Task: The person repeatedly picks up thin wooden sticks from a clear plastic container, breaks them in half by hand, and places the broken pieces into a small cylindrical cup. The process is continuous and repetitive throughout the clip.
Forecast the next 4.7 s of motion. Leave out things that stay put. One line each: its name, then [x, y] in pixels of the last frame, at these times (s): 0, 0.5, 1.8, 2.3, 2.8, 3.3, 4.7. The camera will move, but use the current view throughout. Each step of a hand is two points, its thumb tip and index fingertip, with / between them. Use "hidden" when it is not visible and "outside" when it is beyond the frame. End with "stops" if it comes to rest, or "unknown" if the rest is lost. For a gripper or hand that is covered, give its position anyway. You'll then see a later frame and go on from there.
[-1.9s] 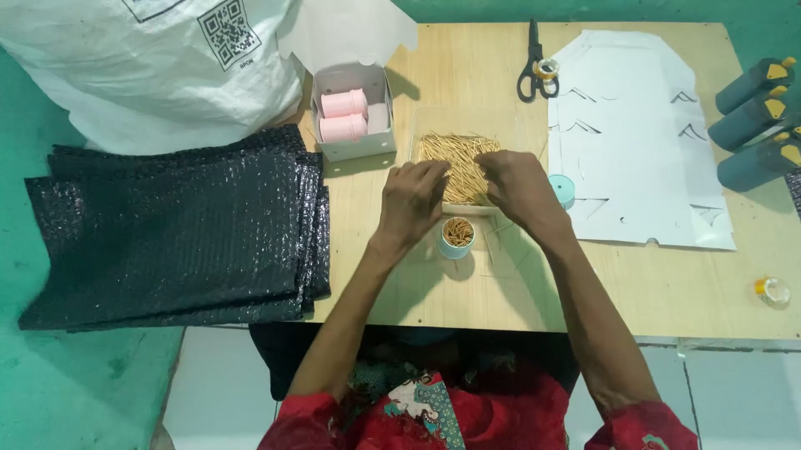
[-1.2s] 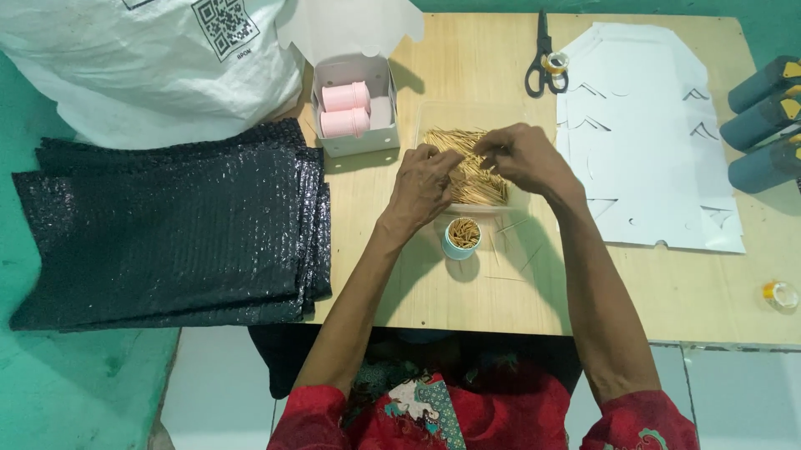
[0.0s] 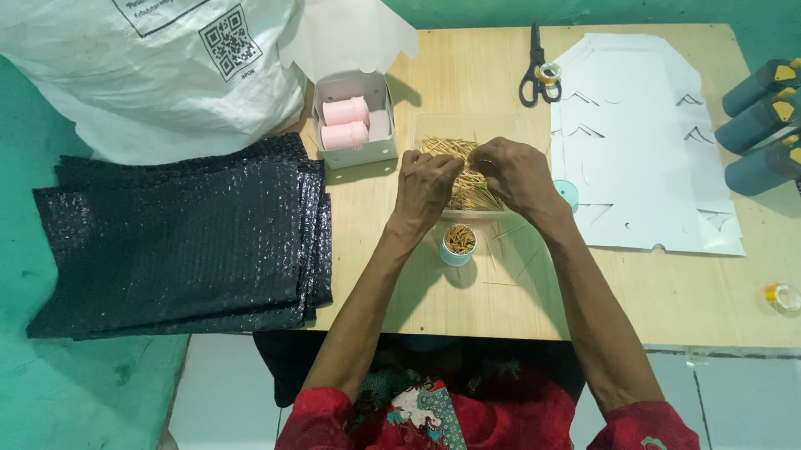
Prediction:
small bunch of thin wooden sticks: hidden hidden hidden hidden hidden [457, 138] [451, 161]
left hand: [452, 168]/[464, 168] [455, 166]/[465, 162] [458, 174]/[461, 168] [459, 172]/[460, 170] [456, 160]/[454, 164] [457, 152]/[456, 142] [453, 163]/[455, 161]
right hand: [478, 162]/[470, 159] [478, 160]/[475, 146] [477, 158]/[479, 139] [484, 158]/[473, 147] [467, 162]/[460, 165] [480, 147]/[470, 147] [471, 144]/[463, 140]

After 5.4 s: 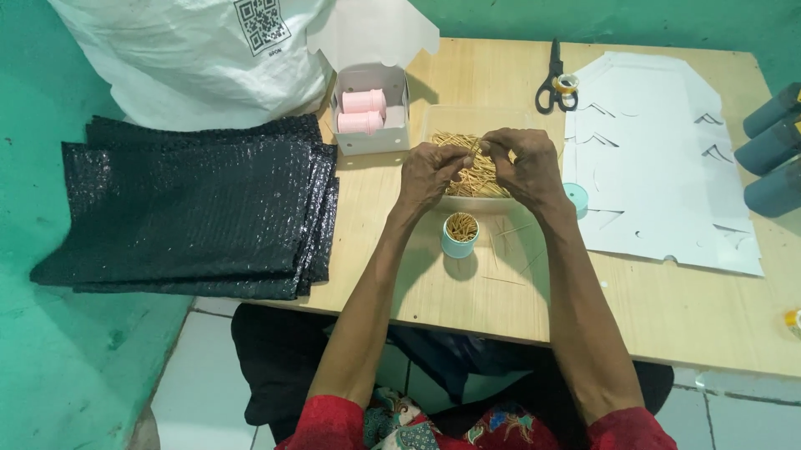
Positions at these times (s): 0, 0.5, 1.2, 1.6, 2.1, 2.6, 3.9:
small bunch of thin wooden sticks: [473, 153] [475, 154] [473, 161] [468, 169] [469, 168] [469, 157] [486, 147]
left hand: [472, 161]/[474, 153] [472, 164]/[477, 157] [473, 168]/[476, 165] [466, 175]/[471, 169] [465, 175]/[470, 169] [463, 170]/[469, 164] [476, 161]/[490, 150]
right hand: [484, 142]/[478, 143] [486, 139]/[482, 143] [482, 153]/[478, 152] [485, 143]/[479, 147] [484, 149]/[477, 149] [480, 144]/[469, 131] [501, 139]/[496, 131]

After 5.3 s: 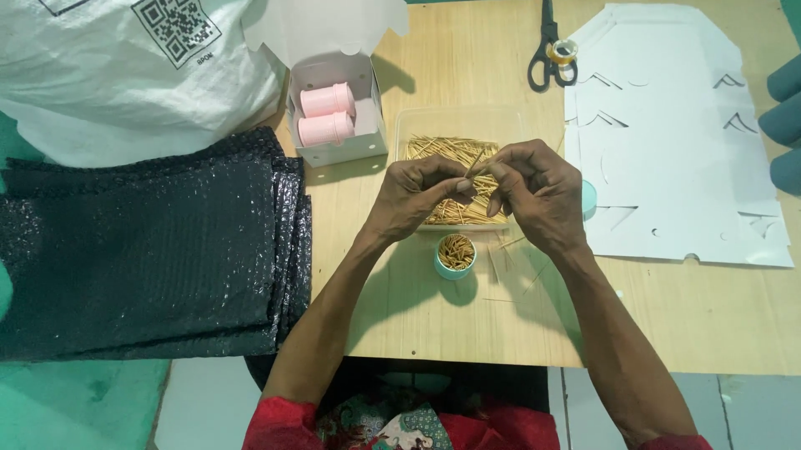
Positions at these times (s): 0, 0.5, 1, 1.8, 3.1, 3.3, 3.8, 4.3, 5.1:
small bunch of thin wooden sticks: [474, 169] [460, 151] [456, 142] [457, 148] [449, 141] stops
left hand: [468, 185]/[474, 176] [459, 171]/[464, 163] [452, 159]/[455, 151] [454, 162]/[455, 153] [450, 157]/[452, 149] [446, 155]/[447, 145] [443, 155]/[444, 146] [443, 154]/[444, 146] [453, 157]/[451, 148]
right hand: [494, 163]/[492, 162] [484, 170]/[473, 168] [492, 167]/[480, 156] [484, 145]/[480, 145] [490, 188]/[483, 192] [489, 173]/[481, 172] [496, 150]/[498, 128] [487, 181]/[480, 180] [494, 168]/[493, 153]

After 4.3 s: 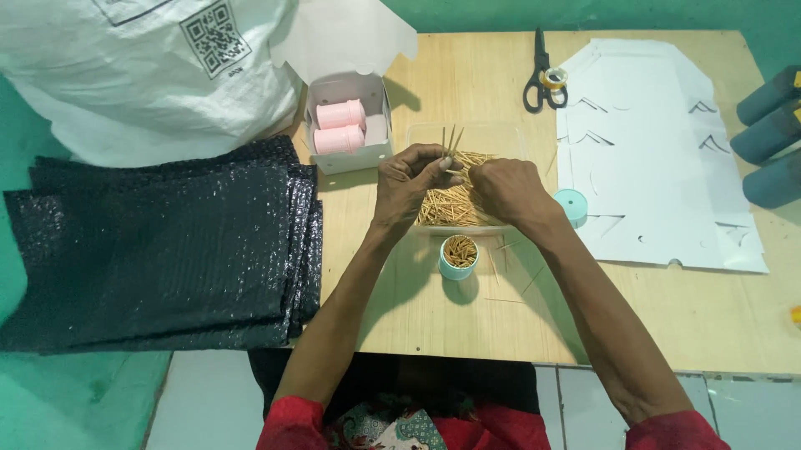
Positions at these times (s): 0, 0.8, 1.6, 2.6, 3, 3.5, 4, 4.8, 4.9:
small bunch of thin wooden sticks: [449, 145] [453, 147] [477, 177] [475, 175] [485, 199] [468, 246] [465, 249] hidden hidden
left hand: [451, 157]/[452, 151] [461, 159]/[459, 151] [477, 187]/[475, 179] [474, 189]/[470, 178] [479, 224]/[488, 211] [458, 273]/[445, 248] [468, 275]/[452, 241] [471, 283]/[445, 246] [452, 281]/[438, 254]
right hand: [488, 188]/[481, 188] [497, 170]/[496, 156] [491, 171]/[493, 166] [474, 177]/[474, 159] [483, 205]/[488, 186] [476, 244]/[475, 231] [479, 252]/[478, 232] [457, 285]/[457, 244] [481, 257]/[476, 226]

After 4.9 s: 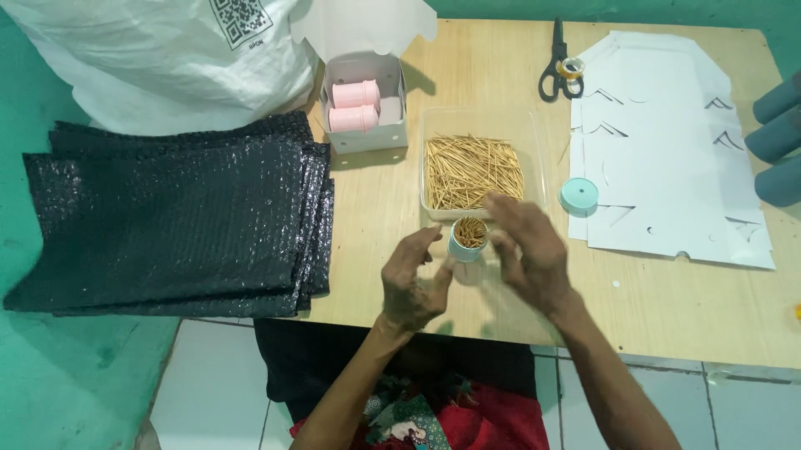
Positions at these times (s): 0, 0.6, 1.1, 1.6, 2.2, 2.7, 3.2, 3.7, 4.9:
left hand: [455, 258]/[442, 231] [447, 134]/[468, 123] [447, 128]/[460, 118] [442, 123]/[457, 116] [438, 121]/[455, 117] [449, 126]/[456, 111] [469, 143]/[475, 136] [472, 143]/[472, 135] [471, 135]/[474, 106]
right hand: [485, 235]/[481, 204] [444, 192]/[453, 173] [477, 168]/[470, 143] [475, 163]/[466, 152] [486, 184]/[487, 170] [487, 156]/[482, 156] [484, 152]/[475, 148] [482, 160]/[472, 151] [508, 149]/[499, 143]

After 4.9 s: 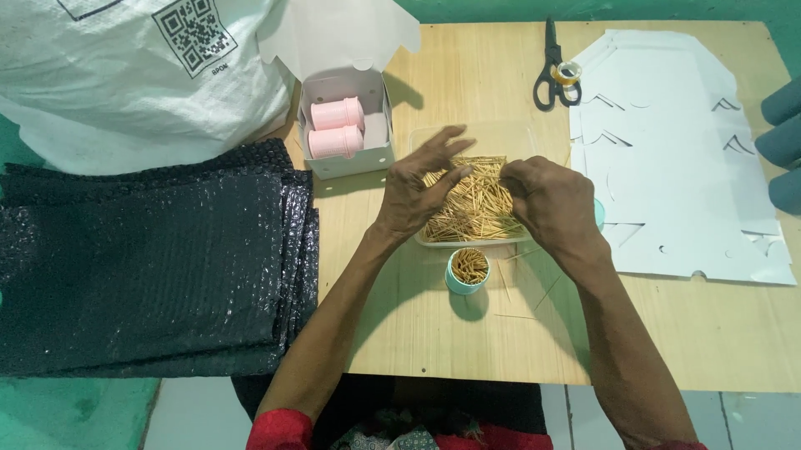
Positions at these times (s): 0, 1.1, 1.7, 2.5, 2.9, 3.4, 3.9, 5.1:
small bunch of thin wooden sticks: hidden [462, 145] [481, 159] [467, 143] [464, 144] [473, 155] [473, 163] [471, 163]
left hand: [471, 167]/[474, 137] [465, 161]/[468, 153] [478, 176]/[483, 169] [462, 160]/[466, 158] [458, 159]/[462, 157] [471, 170]/[475, 163] [464, 176]/[470, 175] [472, 173]/[469, 165]
right hand: [511, 176]/[501, 170] [489, 180]/[486, 168] [509, 157]/[507, 154] [519, 196]/[509, 196] [496, 179]/[483, 176] [481, 179]/[478, 170] [509, 206]/[512, 193] [482, 177]/[484, 166]

